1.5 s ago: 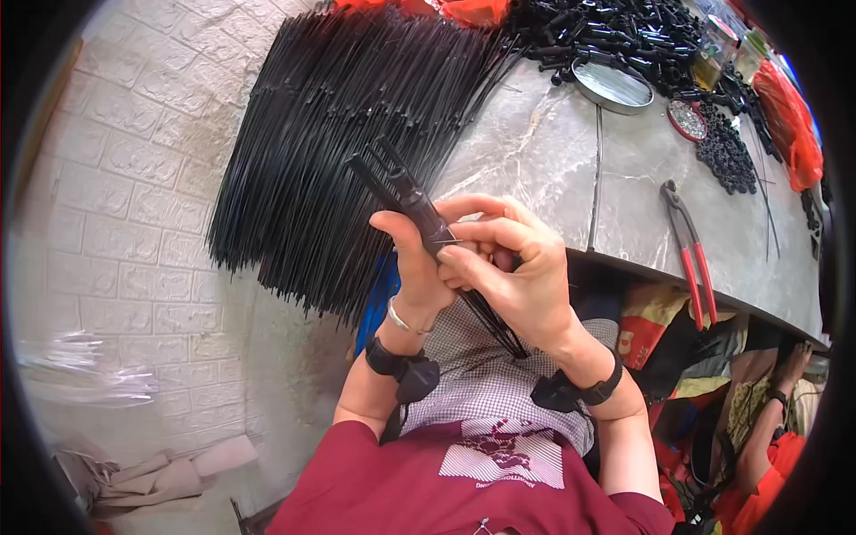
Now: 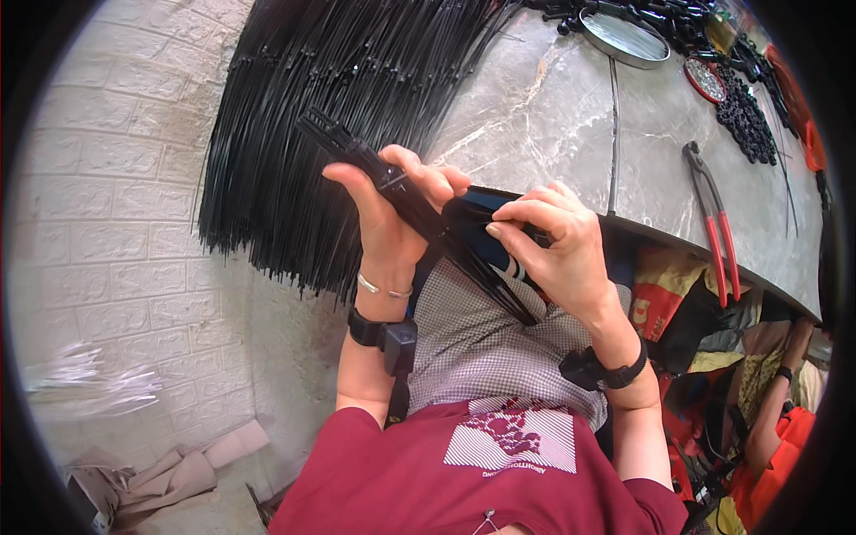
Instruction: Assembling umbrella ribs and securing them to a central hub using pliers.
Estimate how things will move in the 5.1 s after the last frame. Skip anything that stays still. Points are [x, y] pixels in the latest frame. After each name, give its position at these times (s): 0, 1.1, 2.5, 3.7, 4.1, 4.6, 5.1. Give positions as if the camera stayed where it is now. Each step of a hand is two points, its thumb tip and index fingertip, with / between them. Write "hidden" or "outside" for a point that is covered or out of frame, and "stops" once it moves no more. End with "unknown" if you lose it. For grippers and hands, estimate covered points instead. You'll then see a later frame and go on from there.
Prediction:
black umbrella rib assembly with hub: [421, 218] [410, 229] [400, 234] [411, 250] [412, 250] [413, 235] [413, 223]
left hand: [318, 177]/[410, 170] [305, 208]/[396, 176] [321, 226]/[403, 211] [327, 247]/[416, 233] [332, 241]/[426, 231] [310, 207]/[405, 205] [321, 188]/[403, 182]
right hand: [501, 227]/[507, 217] [440, 221]/[438, 209] [441, 243]/[441, 232] [452, 259]/[450, 244] [452, 253]/[449, 240] [433, 228]/[434, 212] [431, 205]/[435, 190]

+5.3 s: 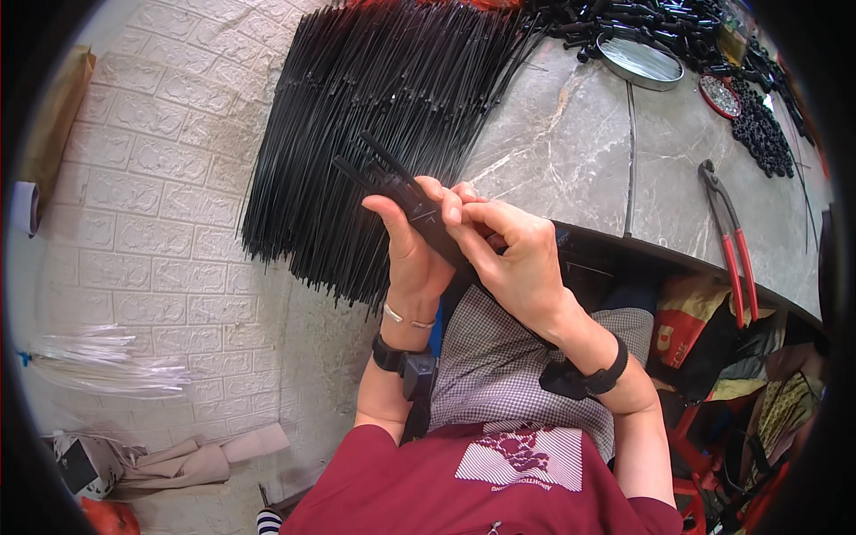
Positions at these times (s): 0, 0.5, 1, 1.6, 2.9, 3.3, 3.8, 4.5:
black umbrella rib assembly with hub: [441, 241] [437, 242] [504, 248] [536, 235] [578, 246] [574, 236] [571, 231] [569, 226]
left hand: [356, 206]/[433, 195] [348, 211]/[434, 210] [419, 198]/[514, 226] [478, 198]/[567, 230] [587, 225]/[572, 103] [562, 200]/[554, 114] [557, 207]/[550, 121] [578, 184]/[546, 122]
right hand: [460, 227]/[463, 213] [467, 251]/[469, 238] [521, 253]/[530, 231] [553, 268]/[528, 278] [590, 237]/[566, 212] [593, 219]/[566, 227] [592, 218]/[571, 210] [588, 218]/[570, 213]

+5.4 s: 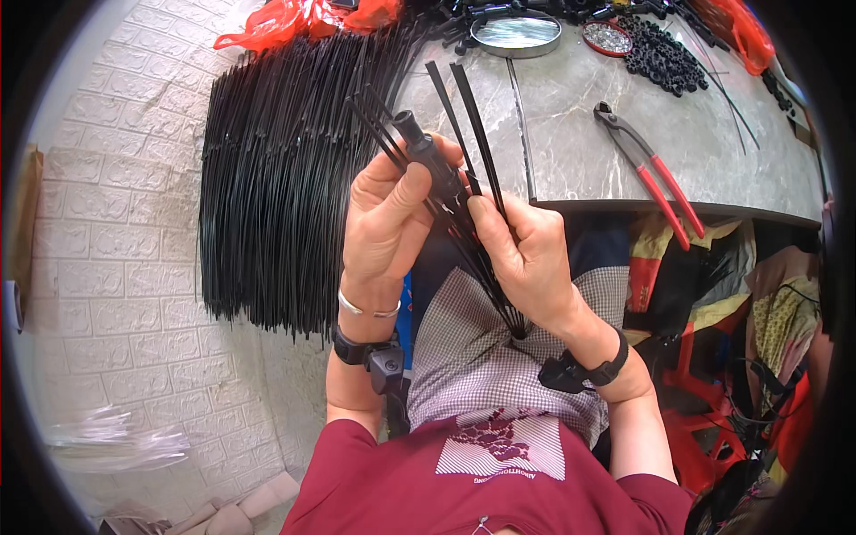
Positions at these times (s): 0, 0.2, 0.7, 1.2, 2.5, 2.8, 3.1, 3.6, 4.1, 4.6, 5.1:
left hand: [413, 171]/[428, 137] [419, 167]/[435, 134] [453, 196]/[437, 126] [449, 190]/[445, 149] [440, 193]/[440, 157] [436, 191]/[440, 156] [434, 191]/[445, 159] [438, 191]/[448, 157] [443, 185]/[450, 155] [445, 185]/[448, 152] [434, 194]/[434, 158]
right hand: [478, 203]/[471, 203] [481, 200]/[477, 208] [480, 187]/[476, 197] [473, 194]/[470, 194] [461, 192]/[458, 174] [467, 188]/[463, 170] [469, 196]/[462, 172] [473, 190]/[466, 175] [476, 192]/[470, 179] [473, 192]/[469, 171] [468, 200]/[461, 179]

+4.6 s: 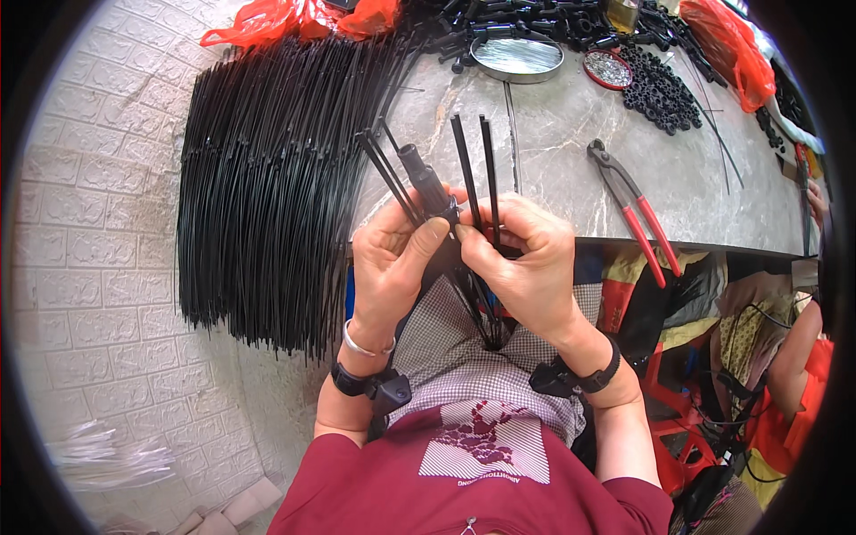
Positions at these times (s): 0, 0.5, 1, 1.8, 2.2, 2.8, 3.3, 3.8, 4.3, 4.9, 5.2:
black umbrella rib assembly with hub: [455, 243] [448, 248] [442, 247] [446, 245] [451, 254] [438, 268] [416, 275] [410, 295] [420, 314] [416, 336] [432, 357]
left hand: [442, 223]/[446, 187] [432, 231]/[433, 194] [431, 229]/[427, 192] [433, 227]/[433, 194] [453, 241]/[438, 199] [430, 256]/[434, 218] [395, 272]/[407, 226] [390, 295]/[402, 240] [397, 320]/[404, 264] [409, 352]/[413, 309] [433, 403]/[436, 336]
right hand: [470, 231]/[467, 210] [464, 238]/[459, 217] [457, 236]/[451, 219] [450, 229]/[448, 211] [445, 237]/[446, 218] [443, 264]/[449, 235] [435, 257]/[430, 236] [431, 286]/[423, 264] [434, 295]/[445, 261] [422, 337]/[396, 273] [439, 352]/[392, 302]

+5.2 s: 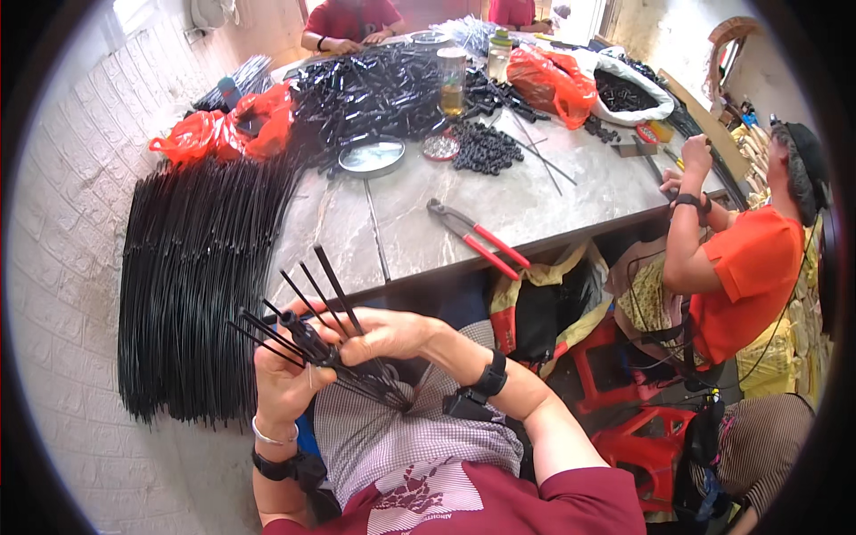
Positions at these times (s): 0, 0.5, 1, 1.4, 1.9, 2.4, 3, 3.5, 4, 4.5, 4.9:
black umbrella rib assembly with hub: [334, 361] [377, 302] [354, 295] [302, 291] [292, 285] [231, 340] [227, 380] [223, 394] [228, 396] [221, 407] [223, 407]
left hand: [336, 376]/[332, 339] [364, 289]/[352, 241] [329, 285]/[309, 250] [284, 289]/[291, 257] [269, 256]/[280, 246] [148, 287]/[158, 279] [115, 326]/[129, 318] [95, 354]/[108, 343] [105, 355]/[120, 346] [94, 375]/[104, 366] [97, 376]/[104, 363]
right hand: [340, 360]/[299, 337] [388, 295]/[365, 312] [351, 295]/[340, 298] [308, 306]/[305, 287] [288, 321]/[291, 259] [391, 308]/[384, 312] [438, 402]/[432, 392] [446, 402]/[446, 400] [419, 408]/[418, 386] [439, 382]/[434, 384] [424, 389]/[411, 352]

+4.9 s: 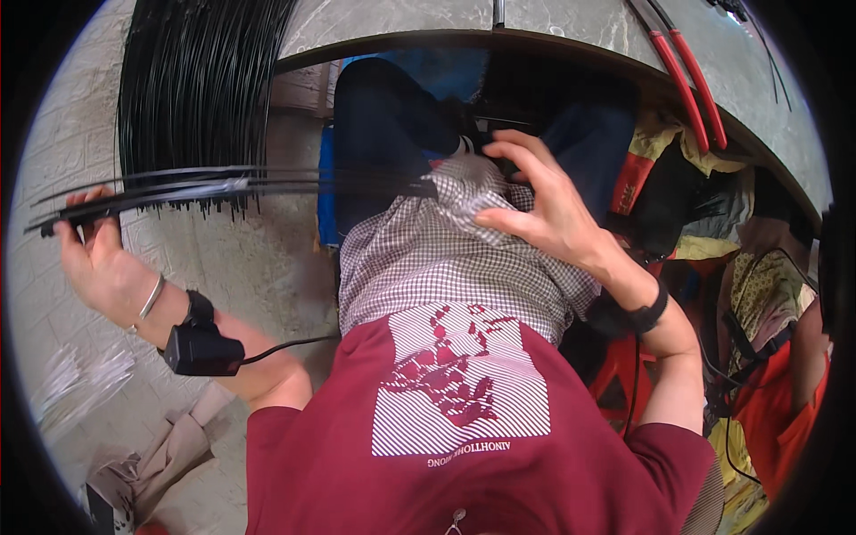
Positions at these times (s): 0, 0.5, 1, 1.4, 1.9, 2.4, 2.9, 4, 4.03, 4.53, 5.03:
black umbrella rib assembly with hub: [221, 185] [234, 167] [221, 179] [218, 194] [216, 150] [197, 135] [168, 146] [202, 150] [206, 153] [224, 143] [228, 160]
left hand: [70, 225]/[79, 200] [88, 184]/[89, 166] [70, 217]/[66, 197] [59, 250]/[56, 236] [31, 211]/[46, 183] unknown
right hand: [488, 214]/[492, 152] [537, 251]/[537, 243] [494, 198]/[490, 181] [516, 209]/[513, 204] [490, 207]/[477, 188] [565, 149]/[552, 138] [535, 219]/[523, 209] [449, 237]/[448, 221] [451, 230]/[451, 215] [480, 170]/[456, 179] [459, 190]/[441, 177]

